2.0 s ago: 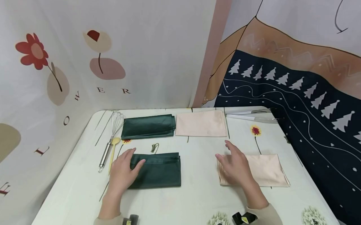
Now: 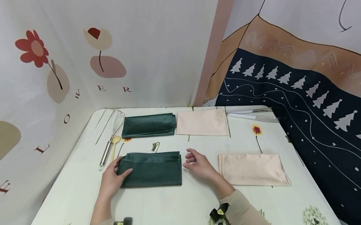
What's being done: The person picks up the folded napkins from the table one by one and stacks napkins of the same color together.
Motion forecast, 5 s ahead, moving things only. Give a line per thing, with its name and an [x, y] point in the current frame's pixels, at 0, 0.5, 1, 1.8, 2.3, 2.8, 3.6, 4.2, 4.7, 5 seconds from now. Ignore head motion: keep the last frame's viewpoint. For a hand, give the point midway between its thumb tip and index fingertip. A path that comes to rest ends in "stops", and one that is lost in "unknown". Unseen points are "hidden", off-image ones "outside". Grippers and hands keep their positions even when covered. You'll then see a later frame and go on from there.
dark green folded napkin: [151, 169] [151, 169] [151, 169] [149, 171] [149, 170] [150, 171] [150, 171] [151, 168] [152, 161] [153, 157]
left hand: [120, 164] [119, 164] [122, 163] [115, 167] [118, 163] [119, 167] [116, 173] [116, 171] [119, 163] [120, 157]
right hand: [180, 157] [175, 159] [173, 155] [172, 166] [169, 159] [167, 170] [172, 172] [172, 170] [174, 160] [174, 156]

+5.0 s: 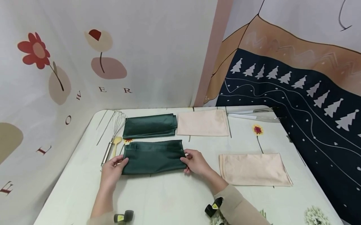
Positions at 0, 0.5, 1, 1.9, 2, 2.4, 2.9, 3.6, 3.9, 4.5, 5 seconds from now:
dark green folded napkin: [154, 157] [156, 150] [156, 143] [153, 133] [153, 132] [152, 129] [151, 127] stops
left hand: [121, 158] [124, 149] [125, 143] [123, 133] [123, 132] [122, 130] [122, 126] [122, 129] [121, 129] [120, 125] [133, 129]
right hand: [175, 156] [177, 149] [176, 142] [171, 132] [170, 131] [169, 127] [167, 123] [170, 126] [170, 125] [172, 125] [178, 127]

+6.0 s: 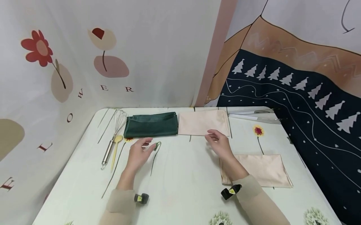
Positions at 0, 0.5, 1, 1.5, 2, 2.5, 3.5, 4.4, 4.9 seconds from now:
left hand: [149, 143] [158, 149] [166, 151] [175, 152] [190, 152] [203, 154] [220, 159] [225, 162] [221, 164]
right hand: [201, 134] [212, 139] [221, 143] [235, 147] [249, 149] [264, 150] [277, 162] [273, 167] [275, 168]

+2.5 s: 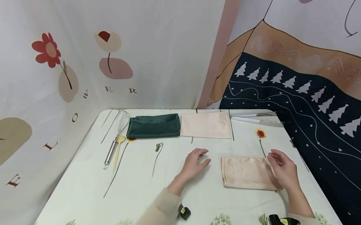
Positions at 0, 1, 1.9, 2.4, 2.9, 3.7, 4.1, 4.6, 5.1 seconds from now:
peach folded napkin: [257, 173] [256, 173] [257, 174] [257, 174] [257, 175] [257, 175] [255, 176] [251, 174] [243, 164]
left hand: [204, 156] [221, 161] [226, 163] [223, 165] [226, 171] [224, 169] [222, 170] [219, 171] [212, 161]
right hand: [266, 153] [279, 165] [276, 170] [277, 172] [277, 171] [279, 176] [278, 181] [273, 177] [264, 165]

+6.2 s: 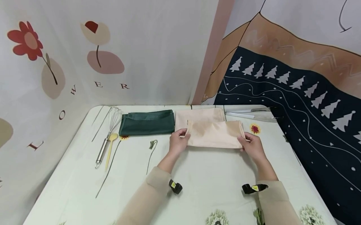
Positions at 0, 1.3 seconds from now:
peach folded napkin: [215, 134] [203, 115]
left hand: [185, 132] [174, 113]
right hand: [234, 135] [220, 115]

